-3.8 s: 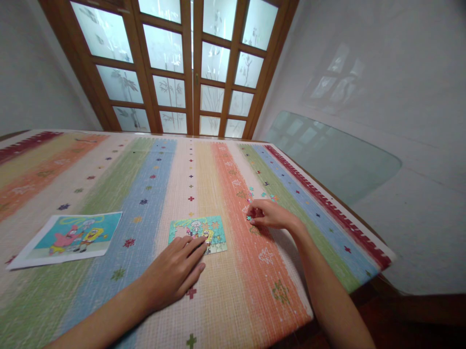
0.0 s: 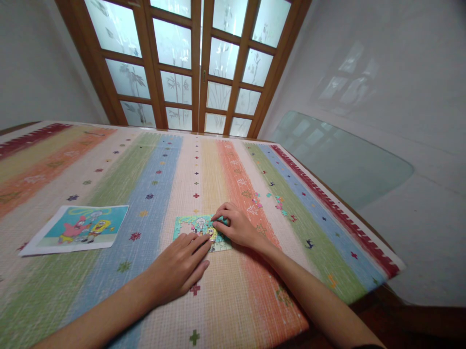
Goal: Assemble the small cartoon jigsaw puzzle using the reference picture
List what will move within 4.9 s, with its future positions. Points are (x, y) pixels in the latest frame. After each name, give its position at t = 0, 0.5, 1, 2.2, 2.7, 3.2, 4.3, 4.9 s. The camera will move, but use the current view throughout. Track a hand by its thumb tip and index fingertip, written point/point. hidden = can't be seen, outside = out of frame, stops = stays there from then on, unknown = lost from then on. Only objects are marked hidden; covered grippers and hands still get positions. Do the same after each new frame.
right hand: (214, 224)/(213, 224) (216, 221)/(215, 222) (217, 220)/(207, 221) (218, 221)/(220, 220) (216, 222)/(213, 221) (213, 225)/(211, 224) (217, 233)/(207, 234) (220, 231)/(207, 234)

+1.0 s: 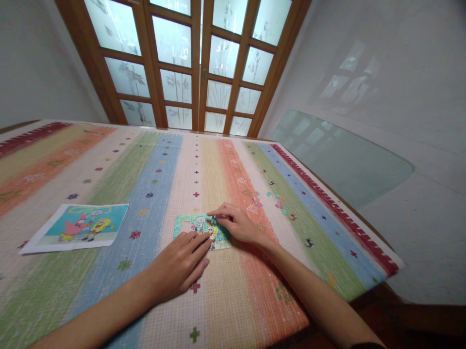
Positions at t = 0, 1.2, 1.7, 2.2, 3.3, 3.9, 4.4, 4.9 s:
turquoise patterned jigsaw piece: (213, 218) (216, 218) (215, 217) (212, 222) (209, 227) (209, 227) hidden hidden
right hand: (217, 219)/(207, 220) (218, 220)/(220, 219) (216, 221)/(212, 219) (213, 224)/(211, 222) (217, 232)/(207, 232) (220, 230)/(207, 232) (220, 228)/(209, 231) (218, 231)/(208, 234)

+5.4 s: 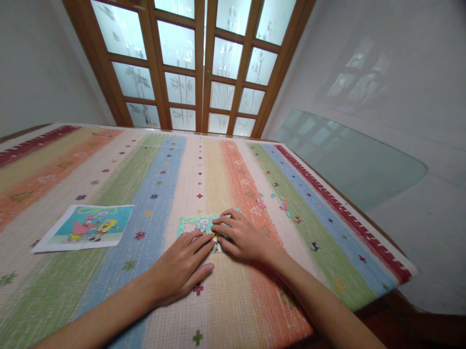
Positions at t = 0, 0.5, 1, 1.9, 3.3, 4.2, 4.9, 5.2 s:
left hand: (211, 266)/(219, 246) (208, 255)/(216, 240) (195, 240)/(201, 218) (179, 252)/(185, 220) (182, 248)/(185, 217) (180, 250)/(182, 217) stops
right hand: (218, 238)/(211, 236) (217, 238)/(209, 234) (214, 237)/(208, 233) (219, 241)/(213, 219) (214, 245)/(209, 220) (231, 253)/(223, 216) stops

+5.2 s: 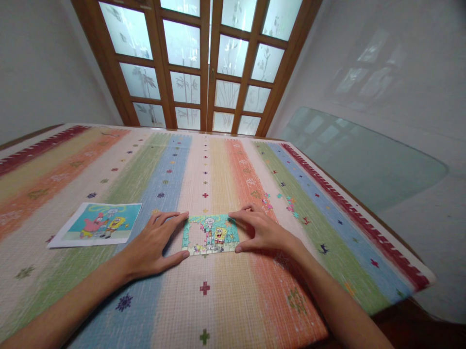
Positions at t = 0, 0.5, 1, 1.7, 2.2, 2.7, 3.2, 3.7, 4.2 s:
left hand: (185, 250)/(188, 216) (185, 249)/(188, 216) (184, 251)/(187, 215) (184, 253)/(188, 215) (184, 252)/(188, 215) (186, 253)/(189, 215) (189, 250)/(191, 217) (193, 249)/(194, 217) (176, 226)/(171, 239)
right hand: (237, 253)/(227, 219) (237, 252)/(226, 219) (239, 252)/(227, 219) (238, 254)/(227, 219) (239, 253)/(227, 219) (239, 253)/(228, 218) (235, 252)/(226, 220) (232, 253)/(223, 220) (283, 195)/(278, 193)

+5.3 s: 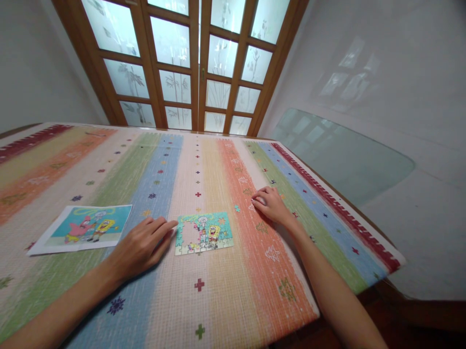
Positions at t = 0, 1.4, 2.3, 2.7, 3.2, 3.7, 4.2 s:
pink jigsaw piece: (254, 200) (281, 203) (253, 201) (251, 201) (240, 204) (205, 231) (201, 232)
left hand: (168, 234)/(178, 227) (169, 235)/(177, 228) (169, 234)/(177, 230) (170, 234)/(178, 231) (174, 236)/(182, 232) (184, 246)/(193, 241) (185, 247)/(194, 242)
right hand: (254, 200)/(252, 201) (286, 202)/(280, 201) (254, 204)/(255, 204) (252, 203)/(253, 204) (241, 205)/(244, 208) (209, 231)/(207, 233) (207, 234)/(202, 235)

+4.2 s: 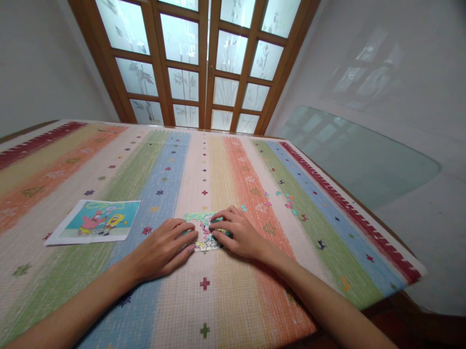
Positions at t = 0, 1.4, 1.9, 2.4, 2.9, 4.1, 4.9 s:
left hand: (191, 245)/(200, 240) (191, 246)/(204, 234) (191, 247)/(205, 235) (192, 248)/(206, 235) (193, 248)/(206, 235) (193, 249)/(206, 232) (192, 248)/(203, 229)
right hand: (213, 233)/(208, 234) (210, 250)/(204, 233) (209, 254)/(204, 233) (206, 258)/(205, 234) (205, 260)/(204, 232) (255, 202)/(252, 200) (292, 206)/(287, 208)

